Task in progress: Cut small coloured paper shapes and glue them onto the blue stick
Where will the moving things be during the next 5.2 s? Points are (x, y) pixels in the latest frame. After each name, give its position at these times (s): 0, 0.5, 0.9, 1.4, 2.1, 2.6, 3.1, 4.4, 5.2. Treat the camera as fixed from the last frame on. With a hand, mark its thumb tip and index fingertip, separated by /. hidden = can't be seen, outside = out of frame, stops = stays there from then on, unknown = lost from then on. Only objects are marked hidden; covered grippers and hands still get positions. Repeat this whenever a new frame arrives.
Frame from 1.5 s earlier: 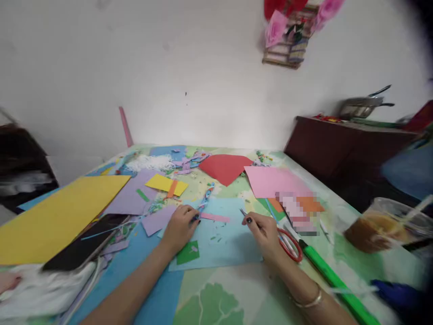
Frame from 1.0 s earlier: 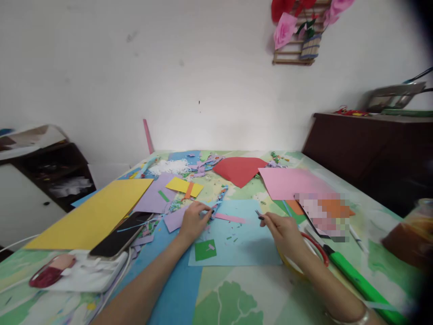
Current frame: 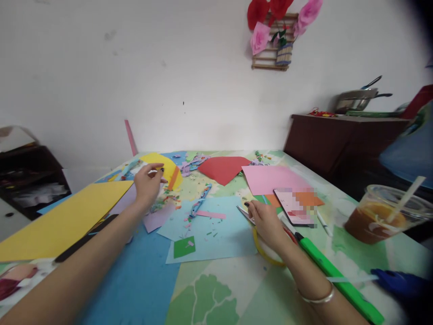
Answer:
small yellow paper sheet: (164, 168) (190, 234) (214, 217) (204, 224) (164, 222) stops
tiny yellow paper piece: hidden (209, 261) (209, 261) (209, 261) (209, 261) (211, 257) (205, 247) (203, 239) (204, 235)
orange paper strip: (173, 179) (221, 255) (221, 255) (221, 255) (219, 241) (230, 234) (225, 229) hidden (214, 228)
left hand: (163, 170)/(163, 164) (193, 218)/(190, 218) (219, 274)/(217, 228) (214, 258)/(208, 214) (215, 251)/(220, 243) (215, 255)/(215, 250) (215, 246)/(210, 246) (211, 237)/(210, 233) (210, 236)/(210, 239)
right hand: (248, 204)/(250, 219) (240, 221)/(231, 219) (201, 253)/(209, 268) (210, 244)/(208, 254) (233, 241)/(229, 238) (229, 214)/(238, 227) (224, 231)/(224, 231) (213, 236)/(215, 236) (214, 229)/(216, 234)

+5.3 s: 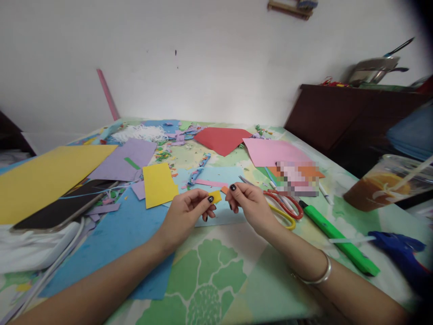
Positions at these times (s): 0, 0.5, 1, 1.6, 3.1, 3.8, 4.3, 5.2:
scissors with red and yellow handles: (277, 203) (277, 203) (277, 203) (277, 203) (277, 203) (277, 203) (266, 204) (261, 184)
tiny yellow paper piece: (215, 196) (214, 196) (214, 196) (216, 195) (210, 193) (216, 208) (214, 199) (200, 180)
orange paper strip: (225, 190) hidden hidden hidden (232, 196) (219, 189) stops
left hand: (215, 198)/(215, 203) (213, 198)/(214, 206) (213, 199)/(215, 206) (217, 205)/(217, 207) (207, 204)/(209, 205) (216, 199)/(219, 211) (212, 198)/(209, 199) (199, 183)/(198, 185)
right hand: (228, 185)/(228, 202) (217, 206)/(215, 203) (218, 204)/(219, 202) (218, 203)/(221, 202) (230, 201)/(224, 202) (224, 203)/(217, 209) (252, 191)/(249, 190) (254, 187)/(252, 170)

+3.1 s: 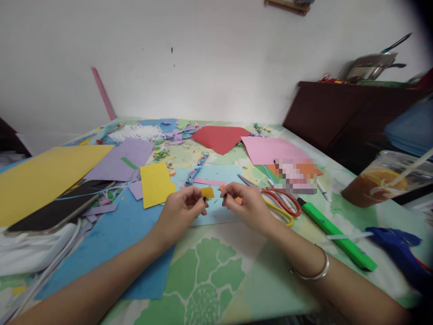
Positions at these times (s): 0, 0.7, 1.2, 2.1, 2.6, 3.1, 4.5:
scissors with red and yellow handles: (273, 200) (273, 200) (264, 202) (259, 182) (234, 207) (231, 209) (232, 211)
tiny yellow paper piece: (208, 192) (214, 206) (212, 197) (197, 179) (191, 174) (190, 176) (189, 178)
left hand: (205, 203)/(207, 204) (214, 198)/(217, 210) (210, 197)/(207, 198) (197, 182)/(195, 184) (191, 178)/(190, 180) (189, 178)/(188, 182) (190, 179)/(186, 183)
right hand: (229, 199)/(222, 200) (221, 202)/(215, 207) (250, 190)/(247, 188) (252, 186)/(250, 168) (222, 218)/(224, 210) (219, 224)/(218, 213) (220, 225)/(220, 215)

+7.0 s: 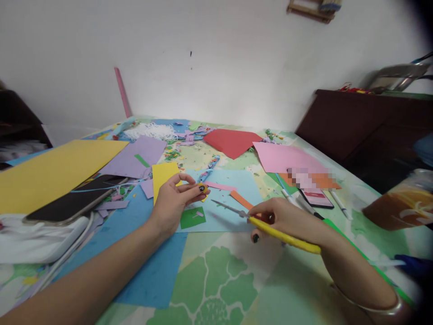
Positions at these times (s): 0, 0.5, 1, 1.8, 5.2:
scissors with red and yellow handles: (261, 224) (259, 205) (271, 202) stops
tiny yellow paper piece: (204, 190) (216, 199) (226, 214) (228, 216) (236, 202)
left hand: (205, 185)/(194, 182) (215, 197)/(214, 194) (226, 210)/(225, 206) (229, 215)/(227, 210) unknown
right hand: (250, 236)/(248, 230) (268, 208)/(258, 202) (231, 218)/(228, 215) (232, 219)/(231, 217) (239, 201)/(247, 202)

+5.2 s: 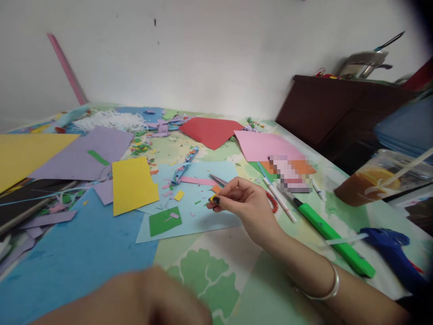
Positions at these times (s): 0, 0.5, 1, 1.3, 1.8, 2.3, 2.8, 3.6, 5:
scissors with red and yellow handles: (249, 192) (249, 192) (249, 192) (249, 192) (249, 192) (249, 192) (245, 199) (228, 212) (211, 227)
tiny yellow paper piece: (212, 199) (204, 212) (202, 215) (204, 215) (206, 219) (206, 219) (194, 201) (184, 192) hidden
right hand: (215, 197)/(224, 197) (207, 212)/(218, 210) (204, 219)/(206, 209) (200, 219)/(206, 221) (205, 226)/(214, 227) (212, 230)/(210, 234) (251, 207)/(250, 188) (214, 230)/(219, 197) (204, 235)/(211, 212)

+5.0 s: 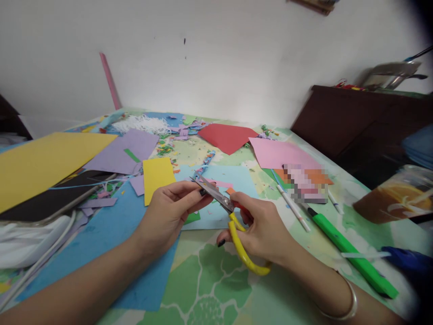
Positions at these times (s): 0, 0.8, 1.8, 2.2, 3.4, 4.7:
scissors with red and yellow handles: (234, 220) (235, 220) (235, 219) (235, 218) (240, 211) (234, 214)
left hand: (208, 189)/(208, 191) (204, 189)/(204, 190) (202, 187)/(204, 186) (202, 187)/(203, 186) (192, 181)/(195, 178) (199, 187)/(197, 179)

